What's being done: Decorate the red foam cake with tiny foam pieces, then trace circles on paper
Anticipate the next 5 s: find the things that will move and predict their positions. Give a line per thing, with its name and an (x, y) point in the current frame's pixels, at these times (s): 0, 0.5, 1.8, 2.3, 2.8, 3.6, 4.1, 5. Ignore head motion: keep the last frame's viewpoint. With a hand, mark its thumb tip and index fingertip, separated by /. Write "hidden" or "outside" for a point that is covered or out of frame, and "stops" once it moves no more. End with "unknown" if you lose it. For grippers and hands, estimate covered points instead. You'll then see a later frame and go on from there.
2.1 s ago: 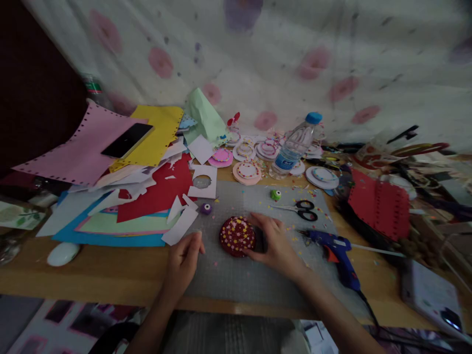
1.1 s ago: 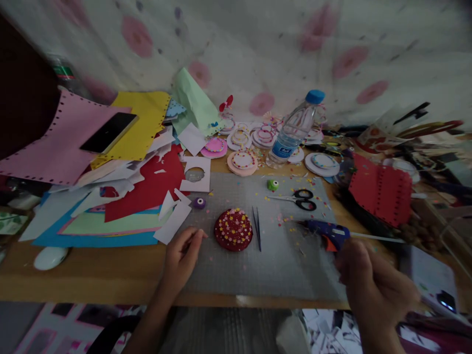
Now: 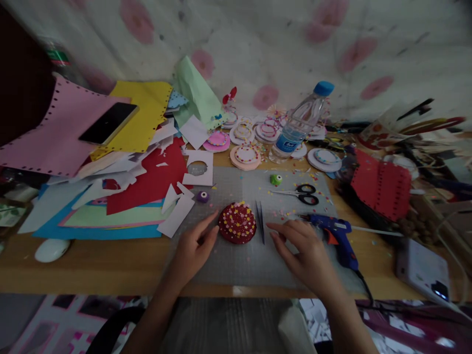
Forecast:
red foam cake top tier with stars: (237, 220) (237, 220) (247, 216) (240, 219) stops
left hand: (217, 229)/(219, 212) (218, 234)/(221, 221) (250, 236)/(245, 211) (240, 233)/(236, 204) (225, 246)/(234, 250) (251, 261)/(261, 258) (246, 261)/(261, 269) (237, 259)/(244, 269)
right hand: (273, 233)/(266, 229) (271, 244)/(262, 230) (263, 288)/(252, 282) (266, 285)/(261, 289) (276, 252)/(273, 255) (271, 272)/(253, 254) (273, 262)/(264, 257) (262, 260)/(261, 266)

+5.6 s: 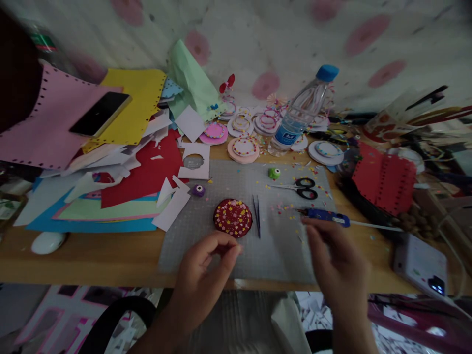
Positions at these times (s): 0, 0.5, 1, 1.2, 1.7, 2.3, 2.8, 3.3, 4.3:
purple tweezers: (257, 215) (257, 215) (257, 215) (257, 215) (285, 224) (286, 268) (280, 270) (261, 257) (164, 231)
blue hot glue gun: (330, 218) (333, 221) (335, 224) stops
tiny pink foam piece: hidden hidden hidden hidden hidden (240, 238) (246, 248) (252, 240) hidden
left hand: (236, 248)/(240, 254) (235, 244)/(237, 256) (235, 241)/(237, 248) (238, 242)/(237, 248) (230, 237)/(232, 244) (234, 237)/(239, 245) (241, 244)/(245, 252) (266, 258)/(277, 266) (168, 232)/(172, 246)

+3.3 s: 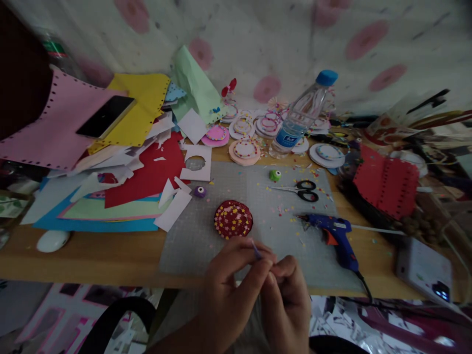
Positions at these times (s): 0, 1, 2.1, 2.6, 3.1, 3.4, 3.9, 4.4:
purple tweezers: (260, 257) (165, 230) (257, 278) (238, 247) (234, 250) (253, 258) (249, 262) (250, 261)
blue hot glue gun: (335, 228) (335, 228) (335, 228) (335, 228) (343, 235) (355, 247) (341, 245) (338, 245)
left hand: (265, 259)/(276, 266) (170, 231)/(173, 246) (251, 281)/(244, 308) (242, 257)/(236, 281) (239, 254)/(234, 278) (252, 265)/(239, 301) (249, 266)/(237, 312) (250, 268)/(238, 315)

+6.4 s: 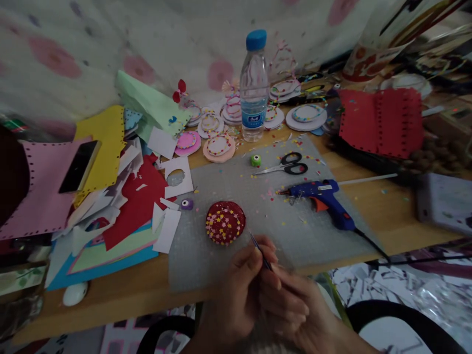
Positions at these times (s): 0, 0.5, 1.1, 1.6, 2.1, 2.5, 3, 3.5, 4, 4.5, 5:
purple tweezers: (264, 260) (265, 244) (249, 241) (249, 240) (249, 240) (249, 240) (249, 240) (248, 240) (248, 240) (248, 239) (242, 246)
left hand: (259, 251)/(269, 261) (205, 249)/(206, 242) (225, 233)/(218, 214) (225, 233)/(219, 215) (226, 233)/(220, 216) (225, 233)/(219, 216) (226, 233)/(219, 216) (226, 234)/(220, 218) stops
right hand: (272, 264)/(273, 288) (255, 242)/(265, 262) (250, 243)/(267, 263) (249, 243)/(265, 263) (250, 243)/(267, 262) (250, 243)/(268, 261) (250, 242)/(264, 261) (250, 243)/(265, 261) (249, 242)/(264, 260) (251, 241)/(270, 259) (251, 244)/(262, 261)

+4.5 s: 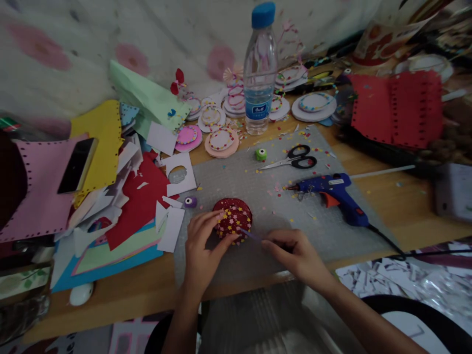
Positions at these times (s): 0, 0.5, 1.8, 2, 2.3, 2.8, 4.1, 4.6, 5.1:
red foam cake top tier with stars: (232, 222) (232, 222) (228, 241) (230, 256) (230, 268) (237, 279) (204, 310) (204, 304) (211, 282)
purple tweezers: (257, 239) (254, 243) (228, 173) stops
left hand: (234, 232)/(226, 216) (235, 235)/(224, 219) (234, 258)/(208, 226) (232, 274)/(207, 246) (223, 280)/(212, 264) (239, 300)/(220, 268) unknown
right hand: (259, 240)/(279, 258) (259, 243)/(270, 259) (253, 228)/(240, 226) (245, 240)/(232, 242) (245, 250)/(231, 259) (250, 267)/(244, 276) (237, 344)/(207, 305) (229, 330)/(209, 312) (234, 293)/(204, 287)

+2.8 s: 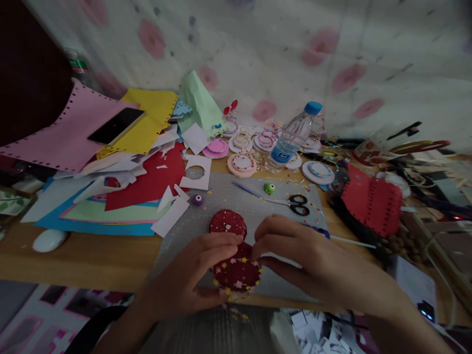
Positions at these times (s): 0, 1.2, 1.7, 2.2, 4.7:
red foam cake top tier with stars: (237, 270) (216, 278) (218, 272) (217, 264) (229, 226)
right hand: (262, 257)/(253, 265) (247, 302)/(239, 263) (247, 288)/(238, 269) (249, 269)/(236, 253) (309, 244)/(324, 252)

